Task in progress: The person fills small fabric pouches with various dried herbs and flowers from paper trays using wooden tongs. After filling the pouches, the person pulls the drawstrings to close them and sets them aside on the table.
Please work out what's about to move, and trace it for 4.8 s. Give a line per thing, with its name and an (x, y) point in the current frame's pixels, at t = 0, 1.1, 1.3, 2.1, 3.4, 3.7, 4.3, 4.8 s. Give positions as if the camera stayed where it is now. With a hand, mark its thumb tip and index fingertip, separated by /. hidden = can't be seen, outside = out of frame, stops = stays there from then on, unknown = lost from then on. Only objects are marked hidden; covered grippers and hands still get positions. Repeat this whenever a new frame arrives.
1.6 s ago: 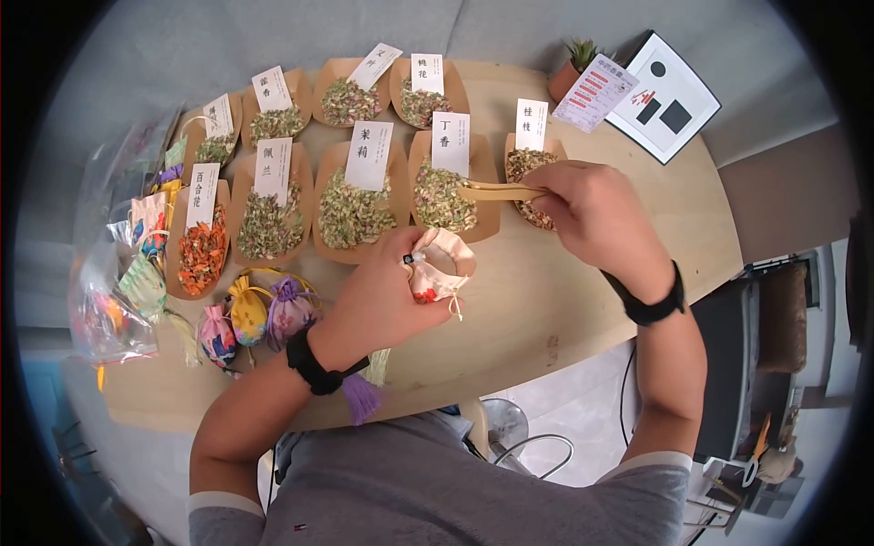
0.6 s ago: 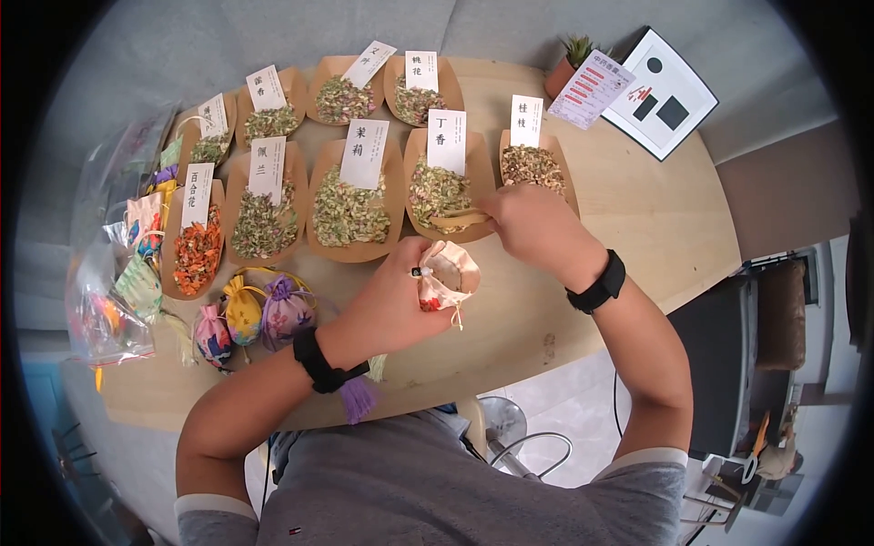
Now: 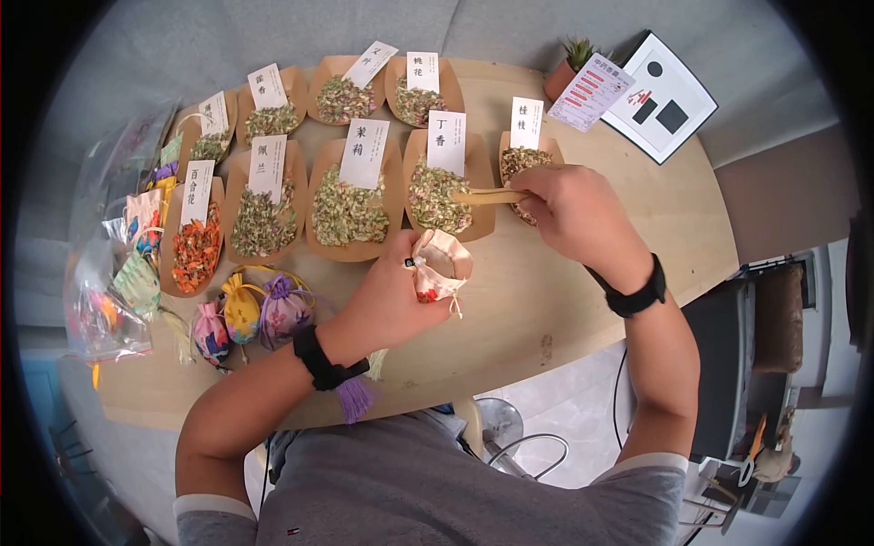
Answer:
wooden tongs: (500, 197) (471, 185) (476, 184) (485, 198) (470, 220) (487, 203) (469, 251) (473, 217)
right hand: (535, 202)/(521, 191) (500, 186)/(499, 184) (508, 188)/(509, 187) (513, 202)/(500, 189) (502, 225)/(489, 217) (517, 210)/(507, 205) (524, 251)/(519, 245) (507, 225)/(502, 223)

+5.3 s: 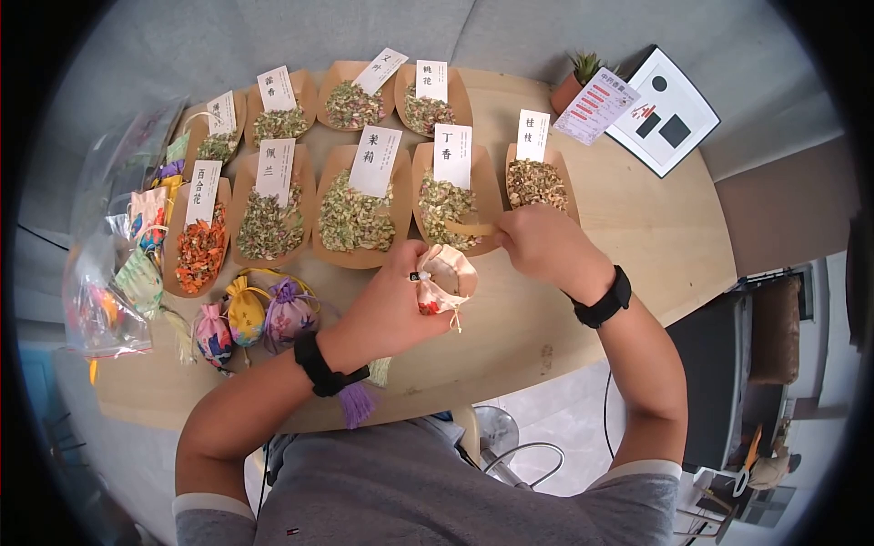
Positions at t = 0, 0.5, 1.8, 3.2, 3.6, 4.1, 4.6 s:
wooden tongs: (483, 229) (486, 226) (484, 211) (502, 245) (471, 221) (485, 198) (471, 221)
right hand: (505, 241)/(506, 237) (512, 234)/(503, 223) (509, 224)/(508, 218) (537, 257)/(532, 243) (502, 234)/(499, 231) (516, 206)/(514, 203) (500, 227)/(483, 213)

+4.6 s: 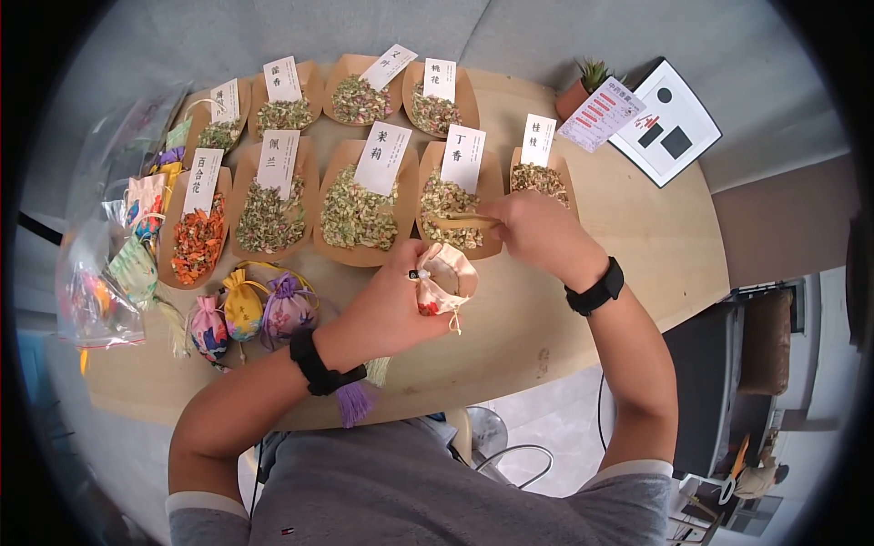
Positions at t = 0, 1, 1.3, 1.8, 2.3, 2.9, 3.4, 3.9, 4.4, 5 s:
wooden tongs: (475, 222) (516, 237) (478, 227) (476, 222) (476, 233) (516, 226) (510, 234) (494, 224) (480, 235) (505, 259)
right hand: (504, 230)/(488, 215) (546, 257)/(531, 241) (512, 242)/(506, 236) (511, 235)/(503, 228) (513, 242)/(496, 230) (553, 236)/(543, 220) (540, 244)/(533, 234) (526, 237)/(522, 234) (516, 246)/(505, 240) (555, 264)/(544, 243)

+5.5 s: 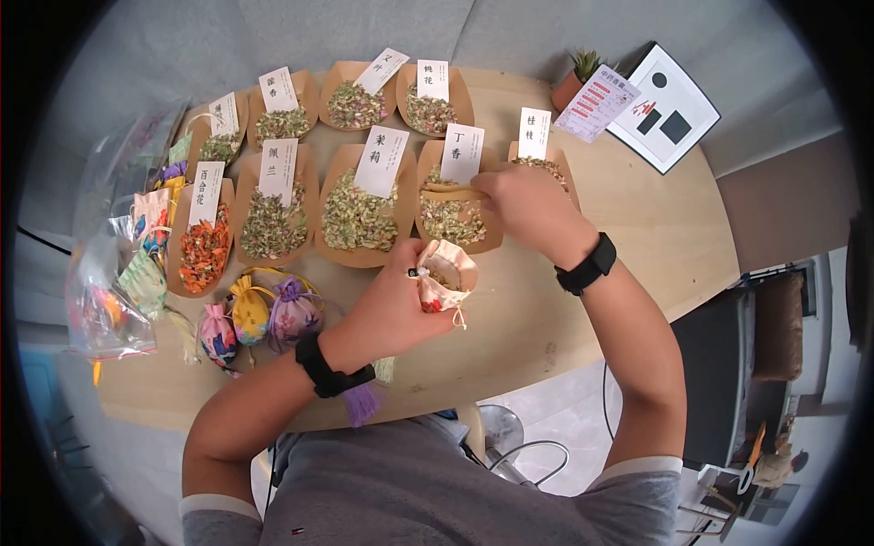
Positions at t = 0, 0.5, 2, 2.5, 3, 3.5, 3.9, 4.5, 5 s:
wooden tongs: (464, 192) (481, 213) (514, 228) (475, 238) (492, 221) (498, 254) (515, 220) (476, 242) (507, 220)
peach patterned drawstring pouch: (445, 277) (440, 278) (436, 276) (437, 280) (435, 278) (433, 280) stops
right hand: (497, 204)/(488, 189) (510, 220)/(504, 211) (557, 241)/(550, 236) (514, 255)/(509, 254) (530, 234)/(523, 227) (558, 259)/(551, 251) (560, 229)/(555, 226) (512, 257)/(509, 256) (542, 236)/(534, 223)

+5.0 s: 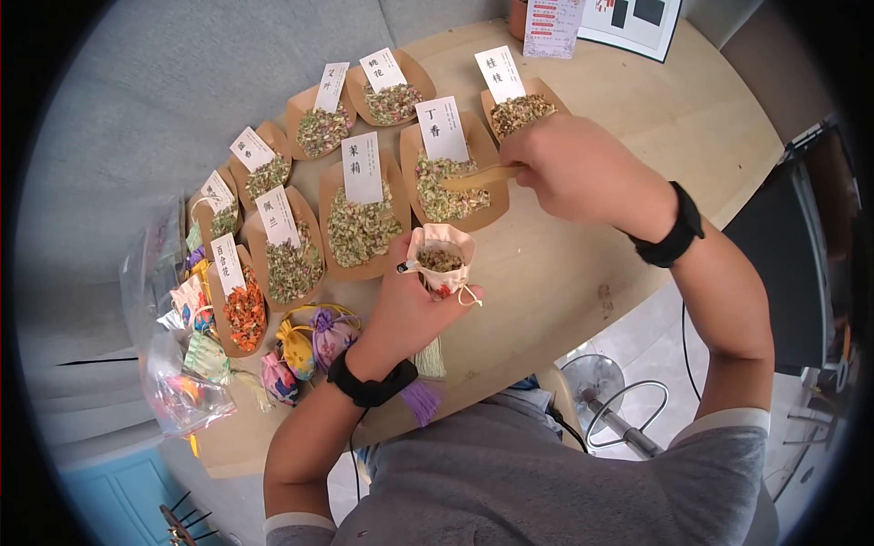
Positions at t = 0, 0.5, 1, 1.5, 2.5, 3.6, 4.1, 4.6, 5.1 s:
wooden tongs: (492, 176) (473, 216) (400, 289) (424, 382) (481, 391) (424, 307) (483, 216) (491, 250) (472, 325)
peach patterned drawstring pouch: (441, 261) (435, 267) (397, 311) (399, 402) (412, 432) (384, 318) stops
light green drawstring pouch: (206, 358) (206, 358) (206, 358) (206, 358) (206, 358) (206, 358) (206, 358) (206, 359) (193, 383)
left hand: (477, 293)/(433, 235) (471, 300)/(430, 245) (435, 343)/(372, 272) (346, 442)/(347, 414) (334, 436)/(344, 414) (331, 402)/(311, 360) (240, 392)/(218, 374) (200, 378)/(175, 359) (185, 416)/(175, 407)
right hand: (536, 179)/(522, 168) (528, 229)/(511, 201) (404, 350)/(412, 311) (406, 413)/(391, 395) (459, 434)/(464, 421) (413, 340)/(421, 304) (470, 246)/(483, 221) (474, 288)/(487, 227) (468, 371)/(455, 303)

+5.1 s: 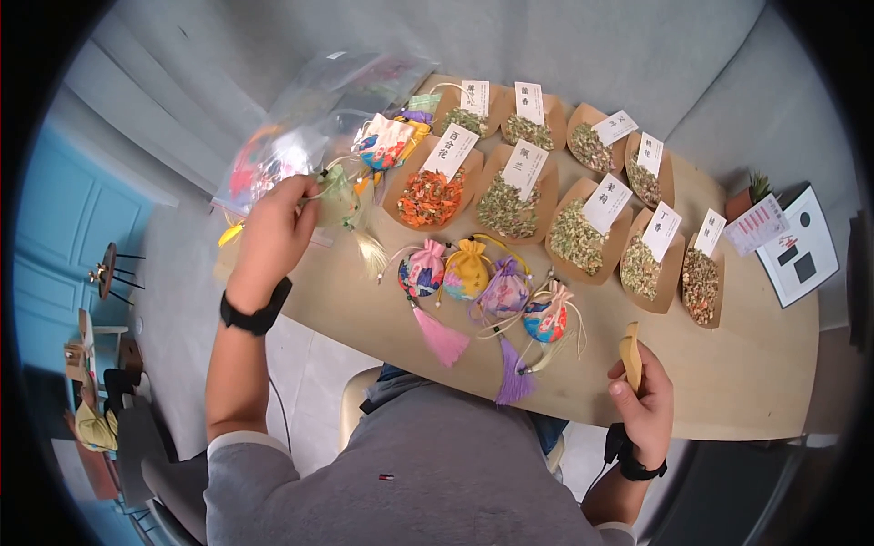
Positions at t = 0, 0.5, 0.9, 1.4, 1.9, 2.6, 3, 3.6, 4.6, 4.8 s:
wooden tongs: (632, 360) (501, 463) (562, 462) (684, 418) (684, 437) (648, 427) (721, 397) (719, 364) (713, 294) (707, 294)
light green drawstring pouch: (337, 195) (499, 397) (551, 403) (635, 345) (644, 365) (643, 363) (683, 360) (676, 349) (667, 347) (667, 347)
left hand: (311, 211)/(312, 193) (452, 443)/(483, 437) (522, 429)/(550, 419) (634, 345)/(648, 332) (640, 357)/(660, 347) (625, 411)/(652, 370) (674, 385)/(690, 348) (680, 373)/(695, 330) (670, 369)/(684, 326) (669, 370)/(684, 325)
right hand: (610, 385)/(627, 340) (513, 462)/(505, 439) (567, 440)/(576, 432) (673, 389)/(687, 364) (687, 405)/(696, 390) (629, 413)/(645, 394) (691, 382)/(690, 369) (695, 364)/(694, 352) (727, 313)/(723, 299) (724, 314)/(718, 297)

